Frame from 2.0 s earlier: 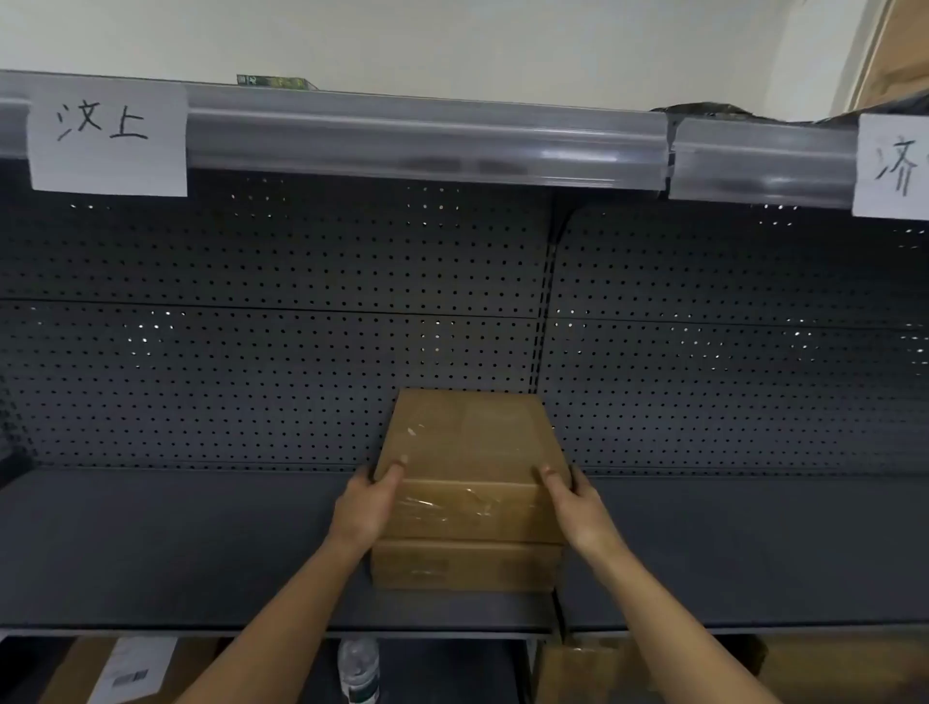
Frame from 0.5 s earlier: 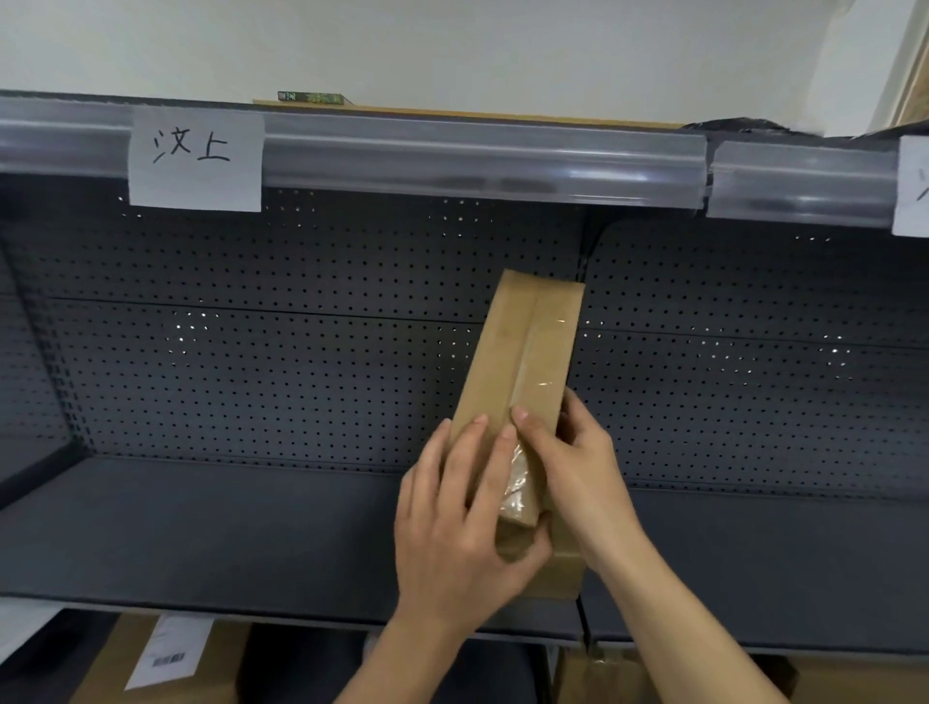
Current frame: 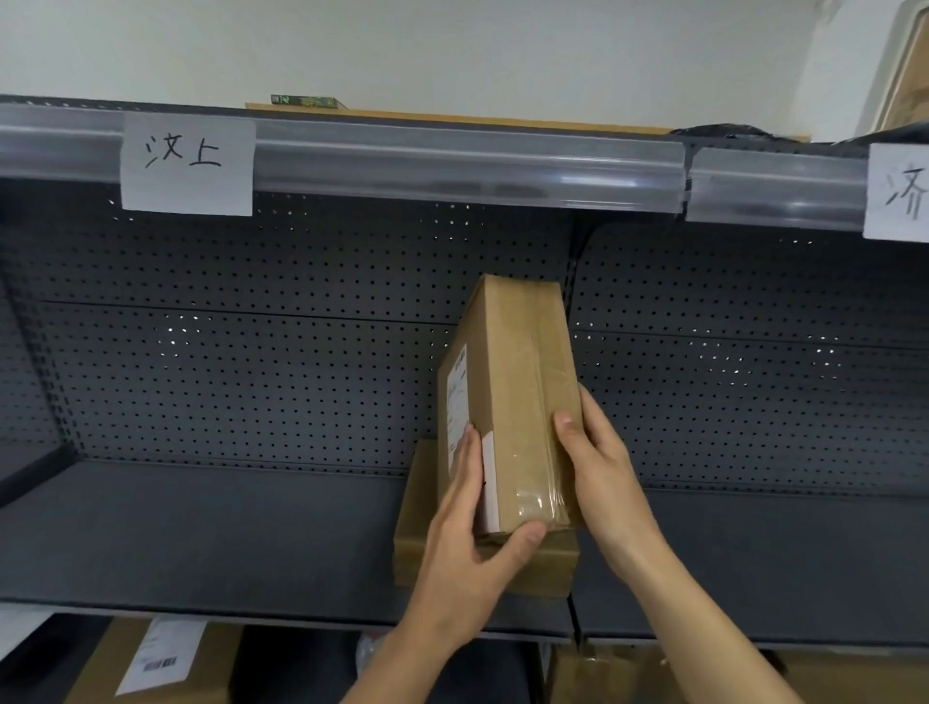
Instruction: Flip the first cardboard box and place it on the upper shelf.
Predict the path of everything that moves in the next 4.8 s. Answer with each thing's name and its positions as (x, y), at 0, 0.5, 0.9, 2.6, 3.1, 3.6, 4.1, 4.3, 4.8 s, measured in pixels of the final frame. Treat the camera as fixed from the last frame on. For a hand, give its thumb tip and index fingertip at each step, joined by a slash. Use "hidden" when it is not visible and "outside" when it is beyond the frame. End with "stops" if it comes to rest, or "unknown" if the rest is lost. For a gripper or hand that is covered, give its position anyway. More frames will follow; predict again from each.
cardboard box labeled 汶上: (508, 406) (504, 420) (513, 429) (266, 359) outside outside (183, 49) (215, 84) (226, 100)
left hand: (549, 510)/(473, 419) (580, 543)/(515, 428) (421, 480)/(365, 441) outside outside outside outside outside/(100, 42) outside/(101, 66)
right hand: (554, 407)/(552, 372) (542, 439)/(575, 406) (620, 463)/(601, 432) (490, 468)/(517, 372) (334, 133)/(398, 12) outside outside/(296, 42) outside/(314, 88) (263, 4)/(338, 104)

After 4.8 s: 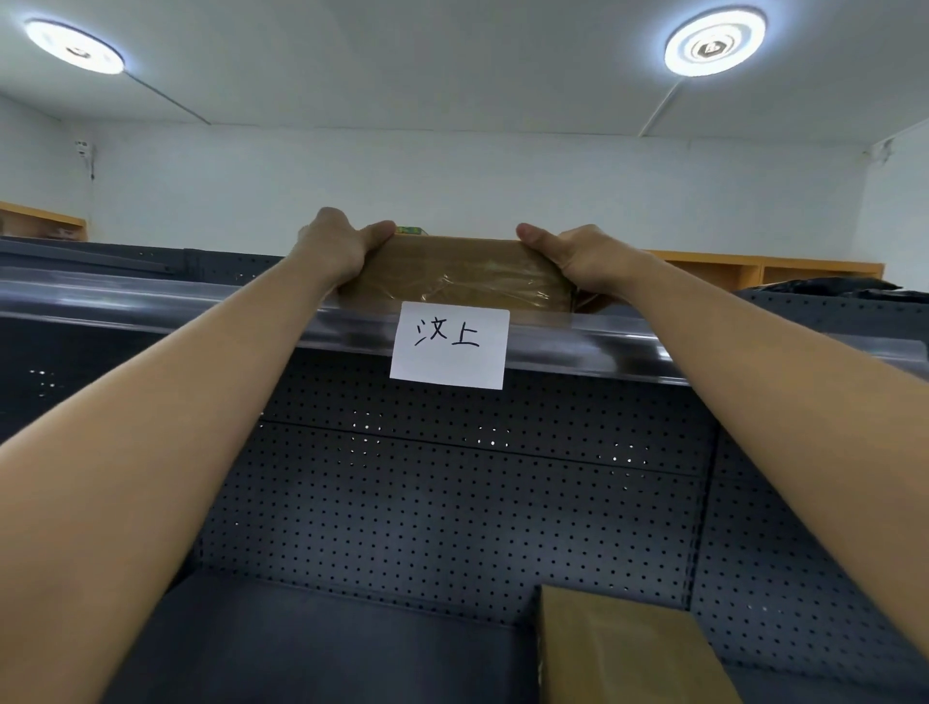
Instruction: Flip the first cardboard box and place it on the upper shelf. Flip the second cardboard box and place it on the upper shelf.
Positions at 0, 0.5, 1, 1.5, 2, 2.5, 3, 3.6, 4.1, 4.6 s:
cardboard box labeled 济宁: (631, 653) (631, 653) (631, 653) (631, 653) outside (713, 666) (713, 671) outside outside outside
left hand: (406, 213)/(357, 252) (370, 208)/(361, 204) (547, 588)/(546, 573) outside outside outside (687, 661)/(670, 649) (577, 694)/(608, 683) outside outside
right hand: (515, 220)/(543, 282) (547, 217)/(567, 212) (634, 588)/(622, 562) outside outside outside/(811, 675) outside outside/(808, 697) outside outside

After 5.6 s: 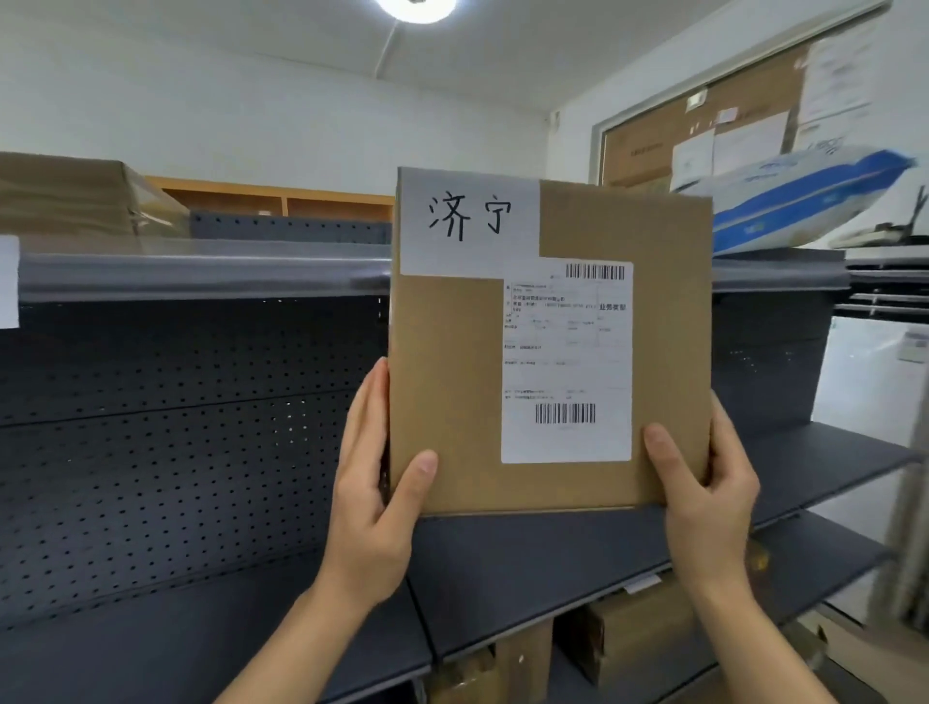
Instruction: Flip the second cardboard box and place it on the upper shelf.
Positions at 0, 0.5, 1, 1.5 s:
cardboard box labeled 济宁: (552, 345) (550, 202) (536, 184) (515, 227)
left hand: (433, 437)/(383, 366) (463, 207)/(455, 181) (485, 130)/(473, 151) (475, 187)/(468, 213)
right hand: (649, 424)/(683, 377) (646, 225)/(675, 192) (611, 144)/(620, 132) (567, 195)/(565, 206)

